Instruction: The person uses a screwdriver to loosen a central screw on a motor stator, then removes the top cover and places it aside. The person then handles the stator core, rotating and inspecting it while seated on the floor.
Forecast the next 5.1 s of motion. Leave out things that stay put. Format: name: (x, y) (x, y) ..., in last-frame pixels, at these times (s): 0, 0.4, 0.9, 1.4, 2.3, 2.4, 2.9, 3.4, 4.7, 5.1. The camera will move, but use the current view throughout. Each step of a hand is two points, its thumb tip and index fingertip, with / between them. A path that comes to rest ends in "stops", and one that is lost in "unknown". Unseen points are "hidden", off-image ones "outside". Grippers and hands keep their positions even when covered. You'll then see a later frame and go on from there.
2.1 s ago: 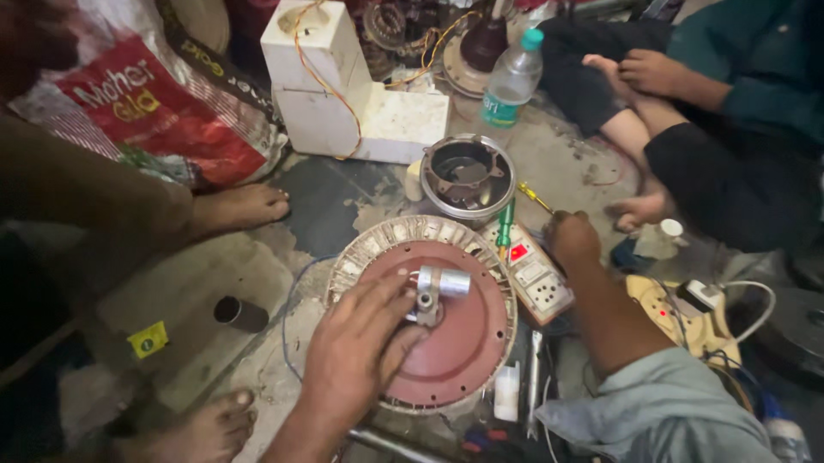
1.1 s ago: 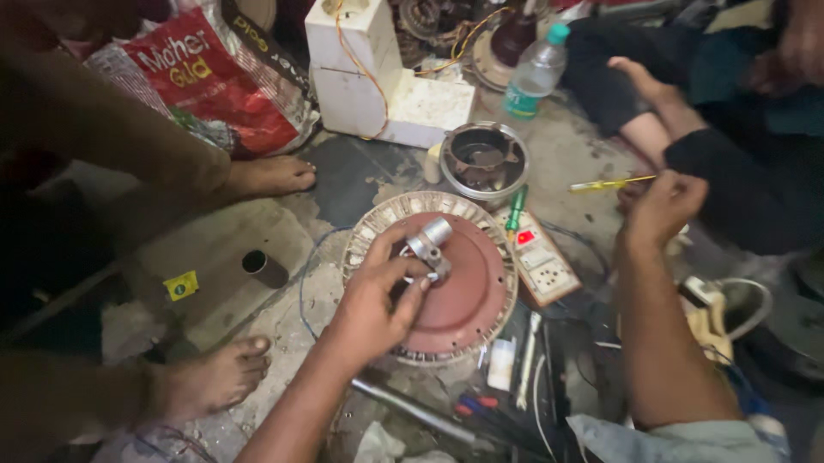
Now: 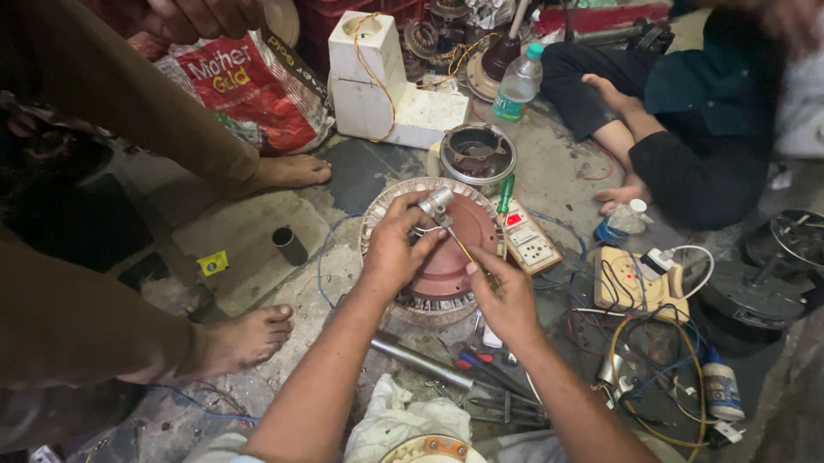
left hand: (442, 234)/(429, 224) (442, 235)/(434, 225) (443, 234)/(435, 221) (446, 230)/(435, 217) (442, 234)/(439, 213) (443, 231)/(441, 213) (440, 231)/(437, 216) (441, 229)/(440, 213) (438, 234)/(441, 212) (432, 227)/(435, 219)
right hand: (471, 269)/(469, 251) (480, 261)/(476, 244) (483, 250)/(479, 247) (488, 239)/(487, 245) (483, 259)/(481, 251) (482, 255)/(479, 245) (474, 254)/(472, 245) (474, 258)/(477, 245) (474, 251)/(474, 243) (478, 251)/(478, 242)

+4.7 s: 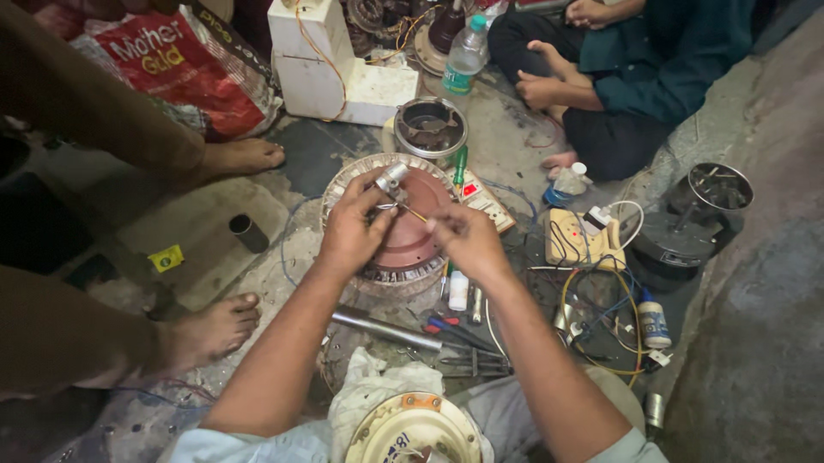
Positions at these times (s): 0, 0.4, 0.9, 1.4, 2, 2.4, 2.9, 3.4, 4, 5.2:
left hand: (393, 213)/(394, 192) (387, 207)/(389, 199) (380, 202)/(376, 176) (396, 208)/(394, 190) (389, 209)/(382, 193) (389, 208)/(382, 199) (390, 217)/(384, 203) (401, 211)/(393, 201) (397, 211)/(392, 193) (400, 215)/(388, 205)

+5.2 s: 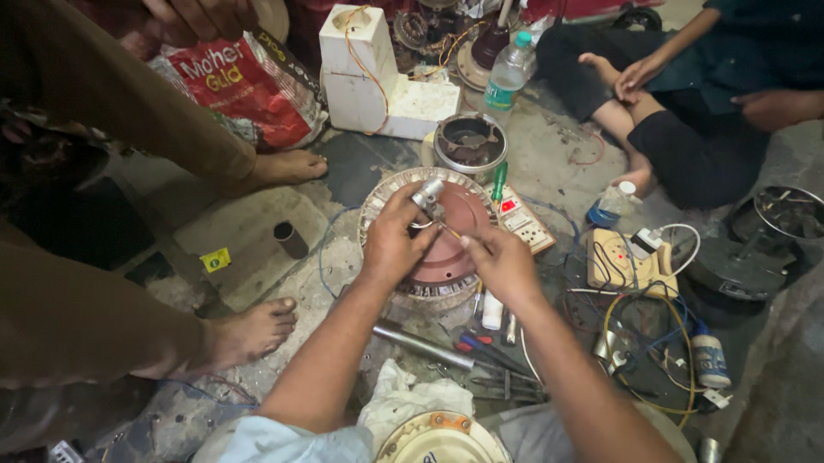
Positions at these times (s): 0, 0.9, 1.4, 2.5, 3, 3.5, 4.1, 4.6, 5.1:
reddish-brown fan motor housing: (436, 233) (438, 235) (434, 233) (413, 223) (409, 222) (416, 228) stops
small yellow screwdriver: (460, 237) (466, 242) (470, 237) (443, 219) (466, 210) (492, 201) (438, 238) stops
silver cylindrical capacitor: (427, 193) (428, 193) (427, 191) (399, 212) (408, 264) (380, 258) (393, 272) stops
left hand: (436, 230)/(425, 220) (439, 233)/(427, 224) (436, 238)/(431, 226) (408, 259)/(403, 252) (380, 232)/(380, 219) (417, 224)/(414, 188) (427, 214)/(416, 195) stops
right hand: (461, 242)/(463, 234) (476, 236)/(473, 239) (473, 249)/(478, 234) (418, 225)/(431, 226) (443, 215)/(448, 193) (479, 212)/(490, 186) (441, 252)/(441, 237) (444, 248)/(436, 245) (447, 247)/(437, 243)

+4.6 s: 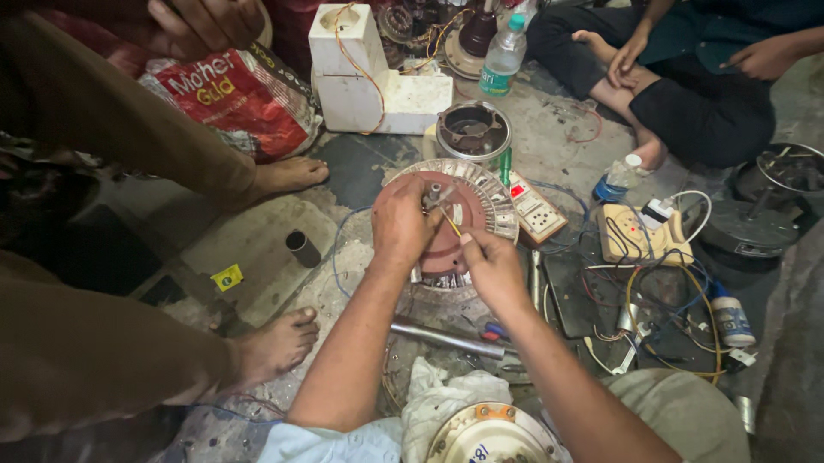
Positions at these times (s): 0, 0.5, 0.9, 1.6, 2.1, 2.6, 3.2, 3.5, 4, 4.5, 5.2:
small yellow screwdriver: (457, 230) (455, 227) (456, 226) (478, 240) (473, 227) (460, 218) (469, 223) (469, 231) (466, 225) (472, 228) (466, 218)
silver cylindrical capacitor: (416, 273) (415, 273) (413, 272) (426, 273) (423, 271) (421, 269) (422, 269) (423, 269) (424, 269) (431, 270) (442, 272)
right hand: (464, 238)/(454, 236) (466, 237)/(454, 234) (462, 240)/(456, 230) (472, 222)/(460, 240) (476, 219)/(468, 224) (473, 218)/(466, 218) (467, 228)/(469, 214) (468, 220)/(464, 227) (471, 226)/(467, 225) (473, 224)/(468, 228) (473, 223)/(471, 220)

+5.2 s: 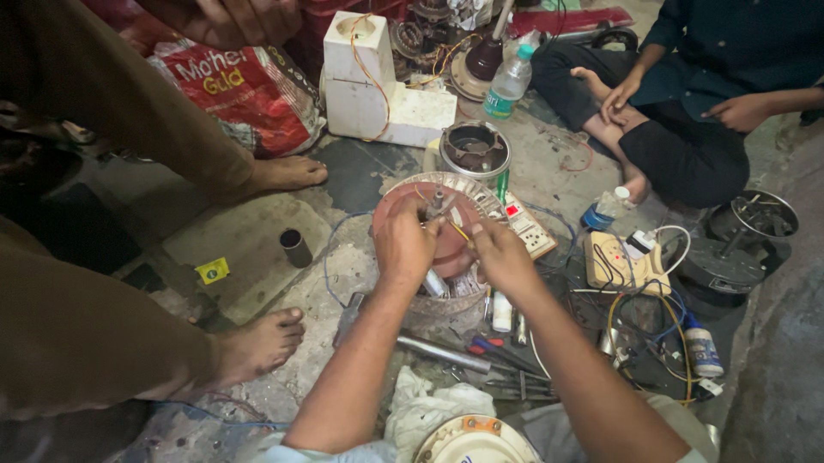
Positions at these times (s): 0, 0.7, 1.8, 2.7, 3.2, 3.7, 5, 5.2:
reddish-brown fan motor housing: (429, 230) (426, 231) (426, 231) (426, 231) (426, 231) (426, 231) (434, 248) (435, 249)
long green-handled screwdriver with yellow shaft: (502, 202) (502, 202) (502, 202) (543, 212) (447, 324) (308, 295) (362, 275) (353, 265)
green-handled screwdriver: hidden hidden (506, 273) (528, 287) (578, 355) (517, 247) (525, 245) (525, 232)
left hand: (441, 221)/(424, 211) (480, 241)/(468, 229) (589, 382)/(583, 346) (501, 347)/(526, 331) (398, 340)/(431, 311) (300, 311)/(306, 284) (365, 272)/(370, 256) (368, 262)/(370, 247)
right hand: (469, 239)/(466, 237) (507, 244)/(511, 229) (632, 394)/(640, 386) (523, 237)/(533, 247) (541, 317)/(548, 347) (518, 254)/(511, 244) (521, 261)/(512, 248) (514, 251)/(509, 243)

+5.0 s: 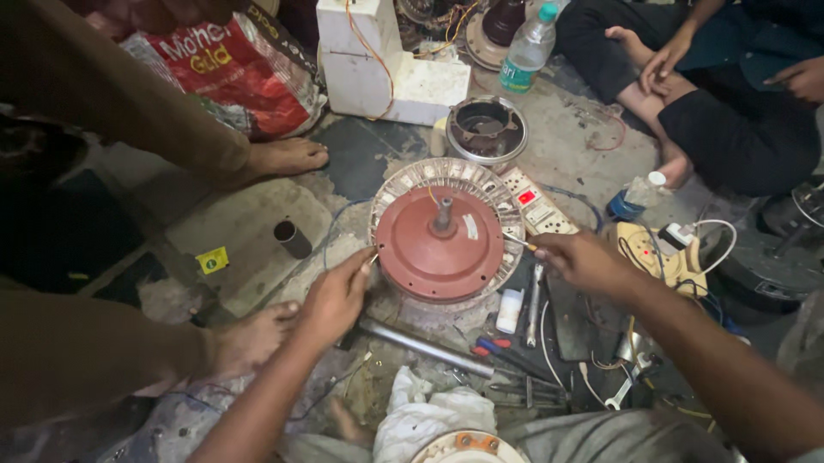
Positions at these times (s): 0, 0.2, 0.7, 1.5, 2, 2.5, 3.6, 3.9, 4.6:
long green-handled screwdriver with yellow shaft: (348, 284) (338, 272) (236, 322) hidden hidden hidden hidden hidden hidden
green-handled screwdriver: (538, 250) (538, 235) (567, 217) hidden hidden hidden hidden hidden hidden
steel hammer: (415, 345) (415, 345) (415, 345) (434, 346) (550, 383) (614, 304) (593, 342) (571, 395) (445, 358)
left hand: (363, 269)/(369, 251) (366, 259)/(369, 241) (352, 277)/(361, 260) (468, 251)/(412, 179) (468, 242)/(435, 188) (458, 238)/(430, 172) (462, 211)/(416, 179) (469, 212)/(418, 196) (414, 220)/(386, 195)
right hand: (537, 258)/(528, 241) (530, 246)/(525, 236) (538, 238)/(544, 238) (407, 350)/(401, 334) (553, 406)/(560, 387) (605, 306)/(591, 337) (581, 347)/(580, 349) (540, 407)/(537, 370) (492, 287)/(503, 275)

